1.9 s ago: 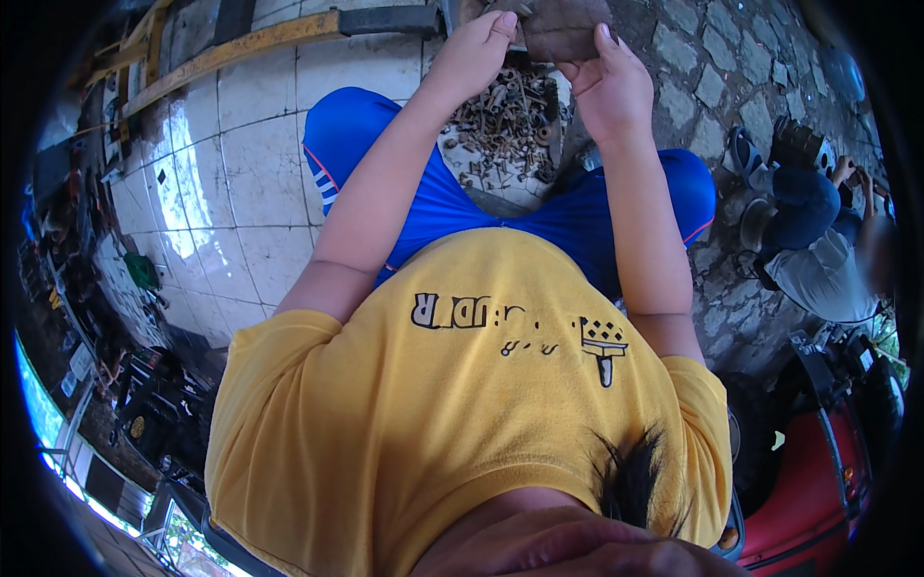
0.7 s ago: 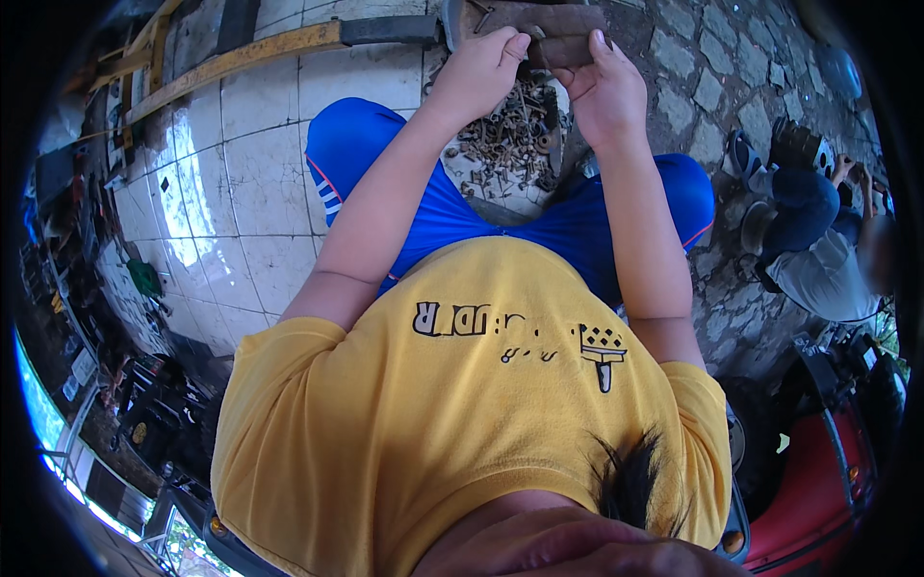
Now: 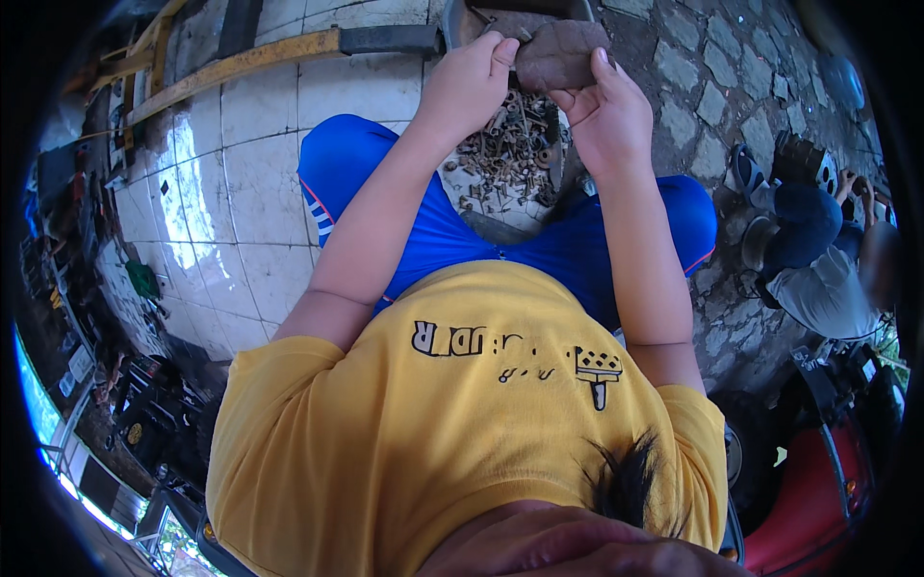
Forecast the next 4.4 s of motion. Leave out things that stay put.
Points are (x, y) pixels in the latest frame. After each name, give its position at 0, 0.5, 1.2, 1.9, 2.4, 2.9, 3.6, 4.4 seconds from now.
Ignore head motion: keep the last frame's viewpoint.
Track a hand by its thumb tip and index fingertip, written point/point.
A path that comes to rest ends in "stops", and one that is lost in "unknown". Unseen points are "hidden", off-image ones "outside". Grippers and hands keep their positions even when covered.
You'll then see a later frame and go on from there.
right hand: (602, 51)/(573, 36) (599, 51)/(566, 38) (586, 48)/(550, 40) (594, 48)/(557, 34) stops

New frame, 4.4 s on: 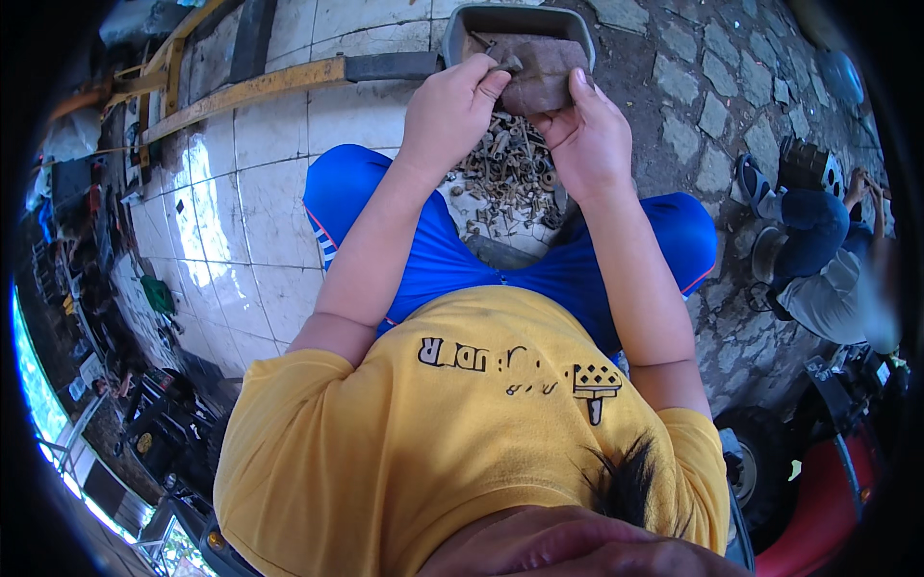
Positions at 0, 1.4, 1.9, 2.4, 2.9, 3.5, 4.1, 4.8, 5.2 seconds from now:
brown sandpaper sheet: (541, 75) (540, 77) (540, 74) (538, 75) (537, 75) (538, 75) (544, 62) (536, 72) (585, 18)
metal bolt: (505, 66) (502, 70) (505, 70) (501, 70) (494, 68) (508, 79) (480, 56) (512, 64) (567, 14)
left hand: (508, 75)/(493, 79) (507, 77)/(489, 77) (502, 73)/(490, 75) (506, 80)/(493, 68) (504, 80)/(489, 68) (509, 88)/(493, 78) (500, 66)/(481, 59) (507, 98)/(495, 84) (556, 44)/(560, 24)
right hand: (582, 70)/(546, 57) (584, 73)/(553, 61) (578, 72)/(547, 61) (578, 73)/(547, 62) (575, 72)/(545, 63) (576, 72)/(542, 63) (565, 65)/(541, 49) (554, 88)/(545, 44) (599, 22)/outside

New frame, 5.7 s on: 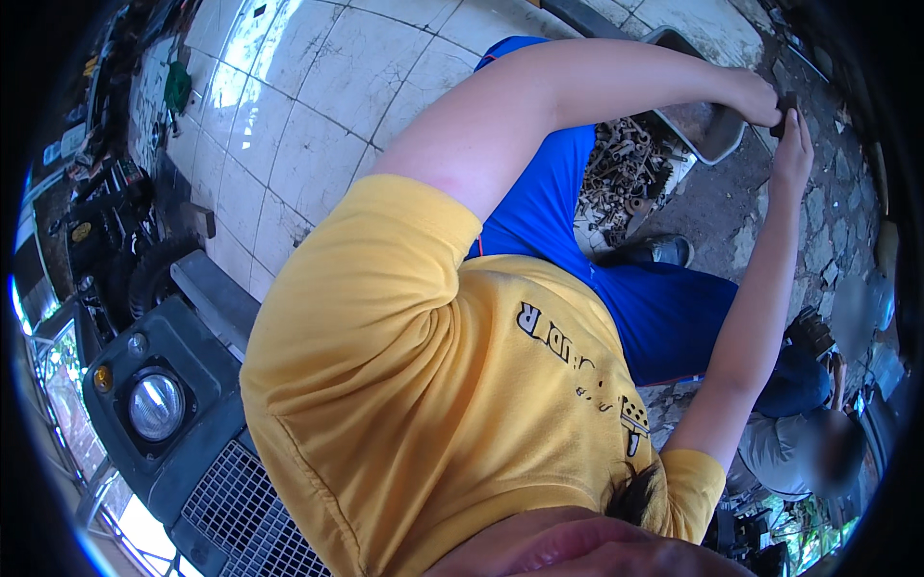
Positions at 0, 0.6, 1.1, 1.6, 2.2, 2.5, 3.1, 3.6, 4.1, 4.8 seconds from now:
brown sandpaper sheet: (785, 113) (794, 119) (777, 120) (773, 113) (774, 113) (772, 120) (771, 121) hidden hidden (757, 110)
left hand: (773, 119)/(760, 113) (788, 108)/(775, 102) (774, 103)/(763, 98) (771, 95)/(760, 90) (768, 92)/(753, 88) (774, 97)/(758, 93) (772, 95)/(755, 90) (772, 87)/(756, 82) stops
right hand: (791, 110)/(789, 101) (809, 122)/(799, 108) (800, 114)/(785, 104) (791, 109)/(779, 95) stops

